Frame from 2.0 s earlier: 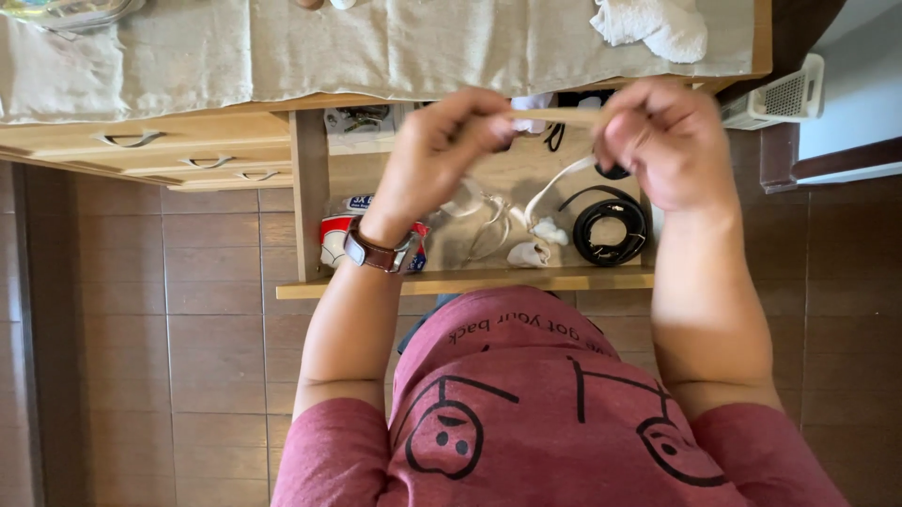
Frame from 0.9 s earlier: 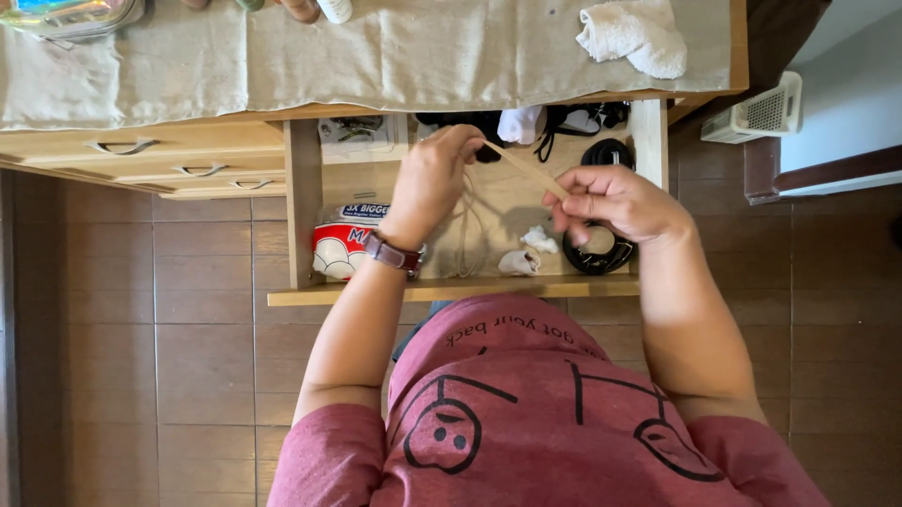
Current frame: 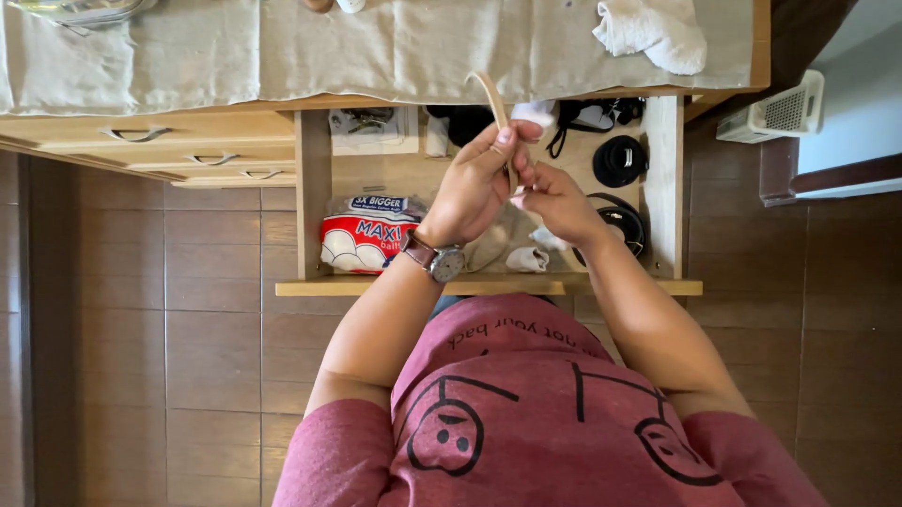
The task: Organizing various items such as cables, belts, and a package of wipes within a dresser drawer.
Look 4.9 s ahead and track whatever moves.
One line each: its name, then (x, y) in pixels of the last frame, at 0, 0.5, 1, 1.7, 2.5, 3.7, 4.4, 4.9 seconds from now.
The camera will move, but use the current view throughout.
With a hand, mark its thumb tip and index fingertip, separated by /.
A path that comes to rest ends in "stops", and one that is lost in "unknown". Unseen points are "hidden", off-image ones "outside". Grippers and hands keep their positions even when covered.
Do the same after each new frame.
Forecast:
thin beige belt: (505, 141) (554, 162) (510, 161) (518, 190) (513, 162) (538, 139) (529, 146) (538, 152)
left hand: (511, 129)/(537, 129) (522, 207)/(527, 206) (515, 179)/(525, 138) (500, 192)/(511, 149) (479, 140)/(491, 126) (518, 169)/(528, 120) (539, 138)/(526, 133) (539, 128)/(544, 125)
right hand: (516, 201)/(517, 189) (617, 105)/(609, 95) (549, 154)/(523, 183) (516, 190)/(513, 210) (551, 201)/(533, 209) (524, 158)/(510, 150) (547, 154)/(526, 131) (564, 149)/(546, 149)

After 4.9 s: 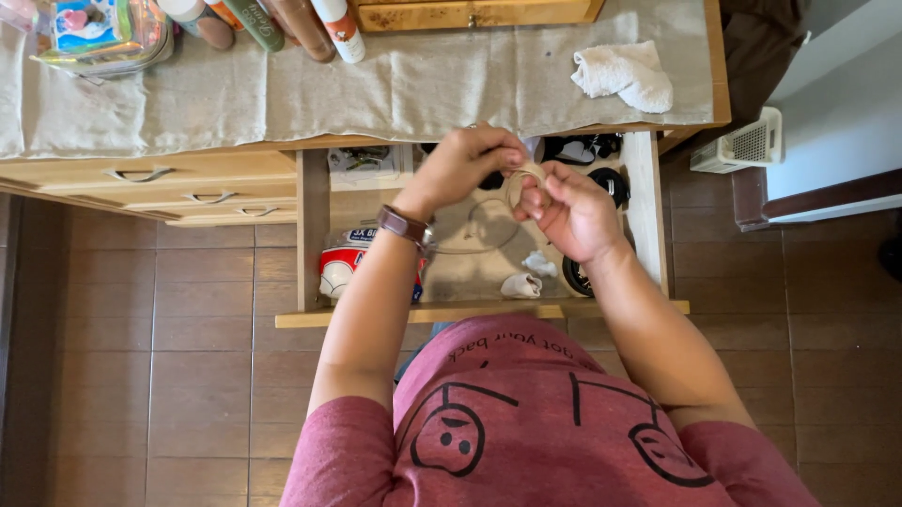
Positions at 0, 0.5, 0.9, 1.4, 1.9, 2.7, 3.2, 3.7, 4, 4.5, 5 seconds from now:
thin beige belt: (524, 183) (530, 182) (515, 213) (515, 215) (516, 207) (515, 216) (510, 200) (506, 196) (512, 196) (527, 172) (505, 192)
left hand: (525, 161)/(529, 158) (537, 164)/(533, 159) (519, 186)/(515, 185) (505, 182)/(506, 187) (514, 205)/(515, 191) (507, 186)/(516, 183) (508, 207)/(507, 204) (509, 195)/(500, 187) (502, 188)/(500, 186) (506, 182)/(509, 163) (493, 188)/(486, 172)
right hand: (548, 180)/(532, 180) (537, 179)/(533, 178) (515, 195)/(518, 181) (520, 214)/(523, 202) (524, 190)/(528, 187) (523, 215)/(523, 207) (518, 201)/(522, 194) (521, 197)/(521, 197) (521, 196)/(523, 194) (541, 178)/(541, 181) (495, 211)/(507, 170)

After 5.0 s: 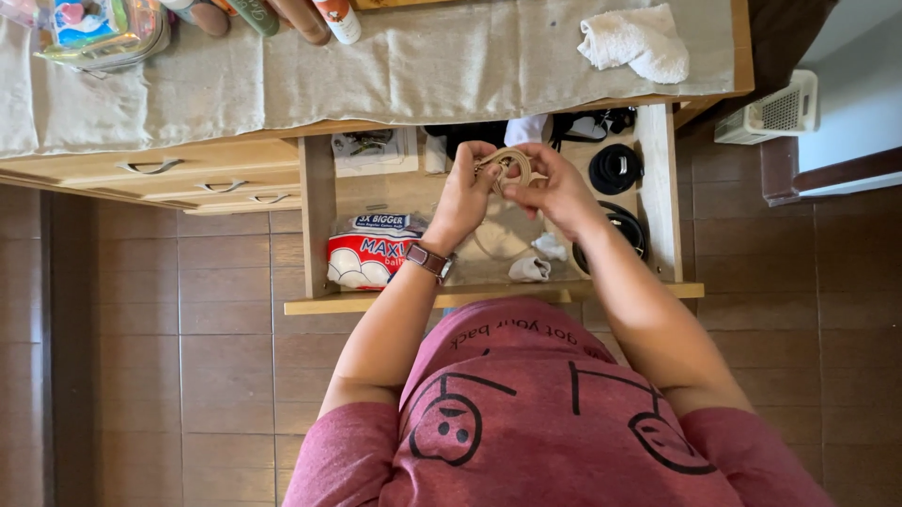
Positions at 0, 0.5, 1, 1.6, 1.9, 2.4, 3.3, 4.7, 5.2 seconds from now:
thin beige belt: (510, 170) (511, 181) (525, 165) (516, 165) (517, 190) (509, 156) (523, 184) (505, 175) (510, 184)
left hand: (498, 166)/(491, 149) (501, 173)/(500, 155) (502, 163)/(505, 139) (510, 165)/(500, 152) (509, 185)/(515, 172) (485, 151)/(489, 126) (519, 174)/(514, 156) (506, 167)/(508, 147) (514, 179)/(511, 161)
right hand: (499, 191)/(512, 147) (502, 183)/(506, 162) (533, 149)/(539, 146) (521, 160)/(528, 163) (501, 189)/(506, 173) (518, 150)/(522, 146) (522, 173)/(517, 164) (511, 180)/(512, 172) (512, 194)/(509, 161)

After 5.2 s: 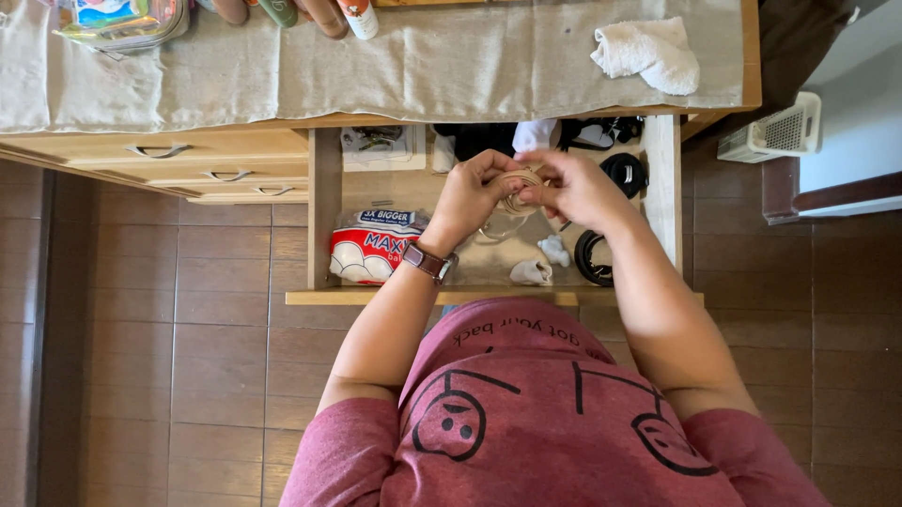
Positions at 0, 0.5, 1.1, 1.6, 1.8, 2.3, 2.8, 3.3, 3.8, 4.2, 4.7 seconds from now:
thin beige belt: (520, 187) (527, 162) (509, 166) (523, 146) (528, 143) (537, 190) (536, 188) (541, 152) (541, 144) (533, 151) (540, 211)
left hand: (524, 183)/(522, 165) (511, 148)/(517, 128) (471, 153)/(472, 142) (497, 155)/(489, 135) (516, 161)/(499, 129) (528, 184)/(534, 160) (544, 181)/(539, 161) (524, 149)/(520, 119) (512, 145)/(503, 111) (515, 165)/(494, 129) (532, 213)/(529, 161)
right hand: (522, 198)/(521, 165) (531, 158)/(535, 146) (527, 161)/(525, 162) (539, 153)/(537, 155) (535, 155)/(533, 160) (528, 185)/(535, 175) (525, 194)/(528, 179) (543, 152)/(551, 135) (543, 152)/(546, 146) (532, 164)/(530, 158) (535, 197)/(531, 157)

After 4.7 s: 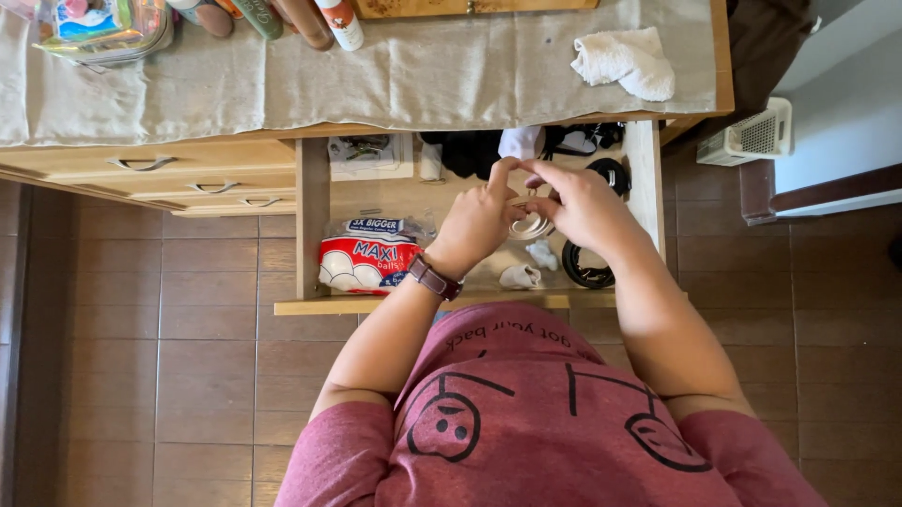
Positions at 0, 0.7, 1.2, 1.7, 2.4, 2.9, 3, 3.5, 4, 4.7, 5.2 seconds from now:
thin beige belt: (528, 215) (527, 188) (520, 177) (515, 155) (489, 167) (523, 183) (522, 174) (511, 174) (512, 215) (507, 188) (521, 156)
left hand: (520, 218)/(516, 167) (522, 183)/(526, 159) (513, 172)/(517, 145) (482, 160)/(481, 132) (462, 165)/(458, 137) (504, 164)/(504, 151) (501, 165)/(503, 140) (490, 177)/(476, 146) (498, 206)/(502, 144) (500, 168)/(507, 153) (486, 162)/(488, 134)
right hand: (523, 202)/(518, 163) (534, 187)/(536, 174) (520, 190)/(521, 187) (523, 163)/(524, 156) (485, 195)/(492, 181) (520, 183)/(523, 160) (523, 171)/(528, 155) (518, 175)/(527, 166) (504, 210)/(499, 189) (508, 189)/(507, 159) (537, 154)/(542, 136)

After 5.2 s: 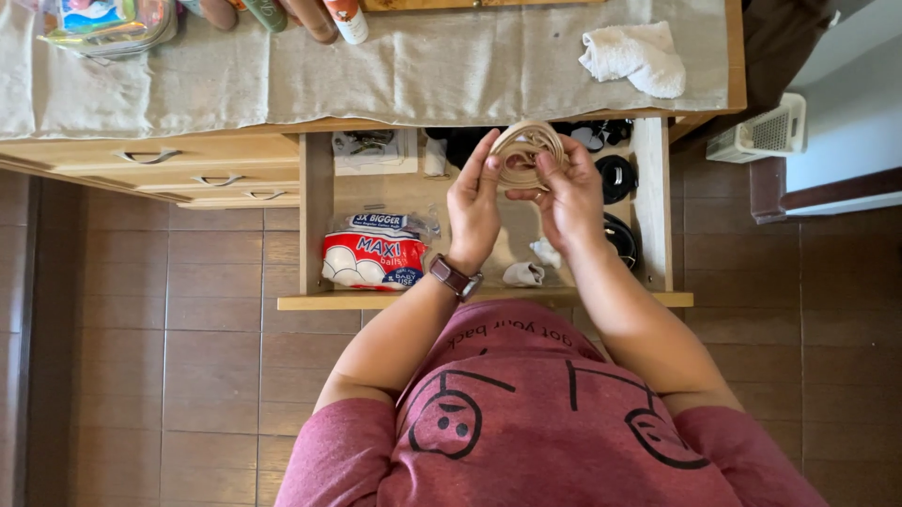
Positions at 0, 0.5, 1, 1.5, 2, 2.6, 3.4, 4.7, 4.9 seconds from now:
thin beige belt: (527, 155) (523, 161) (513, 173) (547, 190) (593, 230) (600, 245) (592, 242) (594, 253) (594, 253)
left hand: (491, 161)/(494, 132) (492, 173)/(482, 146) (501, 196)/(477, 162) (533, 194)/(522, 173) (579, 234)/(577, 219) (573, 247)/(583, 240) (580, 236)/(576, 241) (523, 277)/(519, 264) (525, 295)/(518, 268)
right hand: (543, 153)/(549, 136) (538, 161)/(535, 172) (519, 184)/(523, 186) (538, 206)/(547, 217) (606, 234)/(627, 215) (611, 259)/(619, 245) (605, 244)/(602, 253) (530, 256)/(527, 257) (529, 270)/(531, 273)

